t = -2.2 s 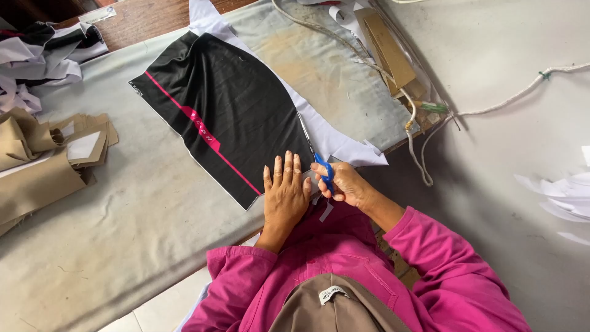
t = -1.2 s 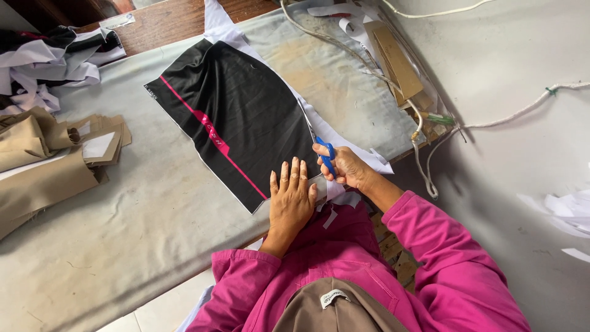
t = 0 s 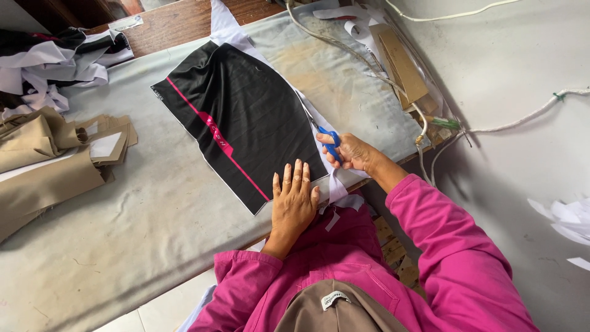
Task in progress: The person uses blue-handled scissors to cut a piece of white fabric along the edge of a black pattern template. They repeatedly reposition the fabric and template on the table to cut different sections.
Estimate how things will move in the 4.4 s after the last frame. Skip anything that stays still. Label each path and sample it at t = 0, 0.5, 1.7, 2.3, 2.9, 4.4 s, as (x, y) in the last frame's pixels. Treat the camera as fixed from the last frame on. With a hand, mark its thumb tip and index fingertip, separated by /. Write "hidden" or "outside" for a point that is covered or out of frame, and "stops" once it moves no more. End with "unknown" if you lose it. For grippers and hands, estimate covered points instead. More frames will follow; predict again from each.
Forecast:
blue-handled scissors: (322, 132) (322, 126) (339, 120) (355, 97) (355, 97) (349, 93)
black fabric panel with pink stripe: (245, 122) (245, 122) (245, 122) (246, 123) (241, 188) (235, 169)
white fabric strip: (322, 120) (322, 120) (322, 120) (337, 142) (369, 212) (253, 99)
left hand: (317, 188)/(309, 165) (318, 188)/(308, 165) (318, 187)/(309, 164) (274, 189)/(269, 192) (250, 292)/(250, 294) (242, 120)/(228, 102)
right hand: (317, 135)/(323, 152) (317, 131)/(324, 147) (327, 125)/(339, 131) (354, 152)/(354, 152) (398, 230)/(400, 235) (367, 113)/(374, 107)

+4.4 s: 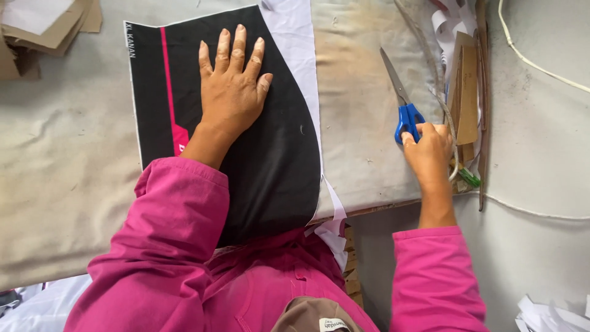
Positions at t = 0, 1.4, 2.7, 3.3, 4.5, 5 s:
blue-handled scissors: (404, 103) (323, 226) (332, 204) (329, 202) (332, 186) (333, 182)
left hand: (271, 76)/(262, 40) (277, 72)/(265, 33) (272, 64)/(259, 26) stops
right hand: (407, 135)/(416, 130) (313, 256)/(313, 260) (327, 234)/(332, 243) (324, 233)/(329, 242) (331, 217)/(336, 227) (334, 217)/(342, 222)

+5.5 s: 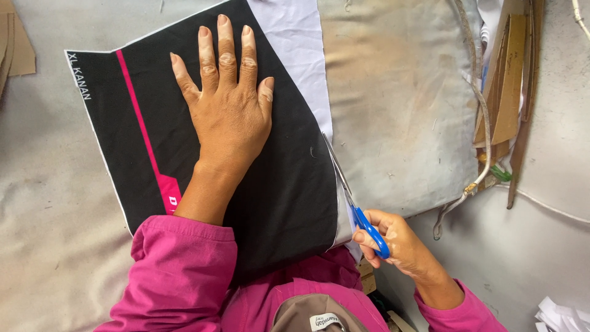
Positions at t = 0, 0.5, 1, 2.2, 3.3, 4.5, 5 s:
blue-handled scissors: (354, 207) (354, 194) (351, 184) (346, 157) (336, 138) (318, 112) (311, 101)
left hand: (270, 79)/(249, 29) (261, 71)/(238, 22) (261, 71)/(237, 22) (262, 71)/(239, 21) (262, 73)/(238, 22) (261, 73)/(234, 19) (260, 73)/(233, 19)
right hand: (353, 236)/(364, 241) (356, 223)/(366, 229) (355, 211)/(365, 218) (350, 185)/(362, 189) (337, 164)/(349, 169) (317, 139)/(338, 144) (307, 126)/(327, 134)

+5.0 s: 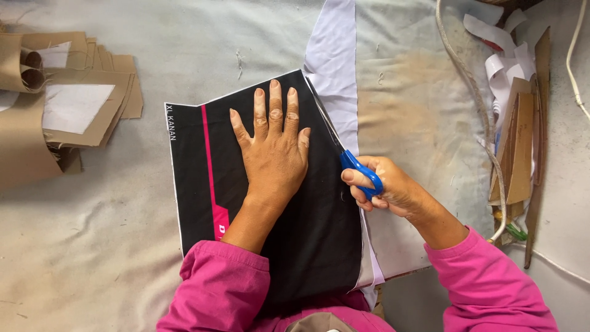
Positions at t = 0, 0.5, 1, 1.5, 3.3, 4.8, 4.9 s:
blue-handled scissors: (344, 152) (341, 142) (339, 137) (429, 88) stops
black fabric panel with pink stripe: (277, 196) (277, 196) (277, 196) (277, 196) (280, 213) hidden hidden
left hand: (307, 128)/(294, 89) (307, 128)/(292, 88) (307, 128)/(292, 88) (305, 131)/(292, 93) (203, 262)/(180, 255) outside outside
right hand: (342, 175)/(359, 183) (336, 165)/(350, 173) (332, 160)/(352, 168) (413, 131)/(421, 118) unknown

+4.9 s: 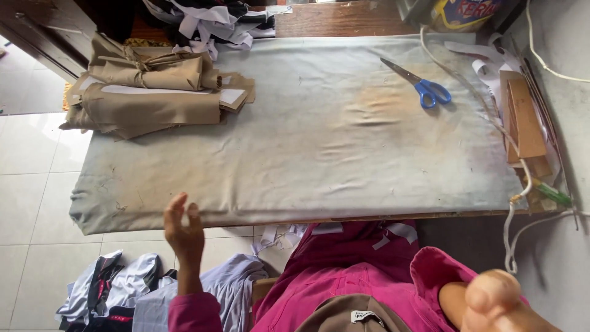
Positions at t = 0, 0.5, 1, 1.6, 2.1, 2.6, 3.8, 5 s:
black panel with pink stripe and white margin: hidden hidden hidden (228, 16) (221, 6) (321, 57) (342, 150) (348, 108)
left hand: (189, 205)/(183, 196) (210, 209)/(209, 200) (285, 126)/(278, 107) (250, 26)/(230, 14) (257, 25)/(236, 9) (357, 134)/(363, 105) (331, 215)/(306, 191) (317, 165)/(312, 146)
right hand: (426, 267)/(413, 274) (449, 240)/(430, 258) (374, 183)/(381, 159) (391, 178)/(389, 163) (391, 178)/(388, 165) (378, 177)/(387, 154) (371, 154)/(377, 155) (408, 145)/(412, 134)

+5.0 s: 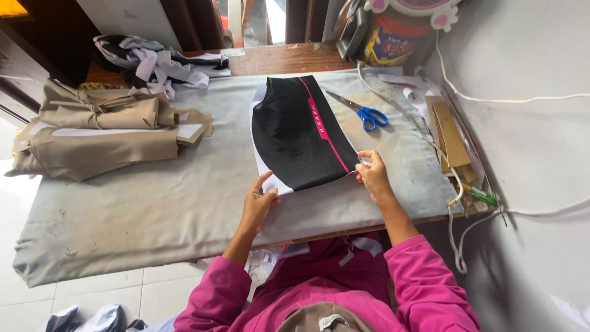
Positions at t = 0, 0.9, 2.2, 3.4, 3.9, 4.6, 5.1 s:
blue-handled scissors: (360, 111) (359, 108) (367, 234) (361, 283) (352, 278) (343, 270) (345, 270)
black panel with pink stripe and white margin: (300, 136) (309, 157) (299, 149) (299, 165) stops
left hand: (276, 192)/(271, 173) (266, 104)/(258, 103) (293, 224)/(277, 213) (291, 230)/(291, 222) (282, 204)/(276, 188) (287, 222)/(282, 204) (293, 229)/(286, 208)
right hand: (358, 165)/(360, 156) (366, 119)/(369, 111) (374, 247)/(370, 250) (367, 297)/(360, 298) (360, 292)/(353, 295) (344, 285)/(345, 288) (346, 286)/(352, 291)

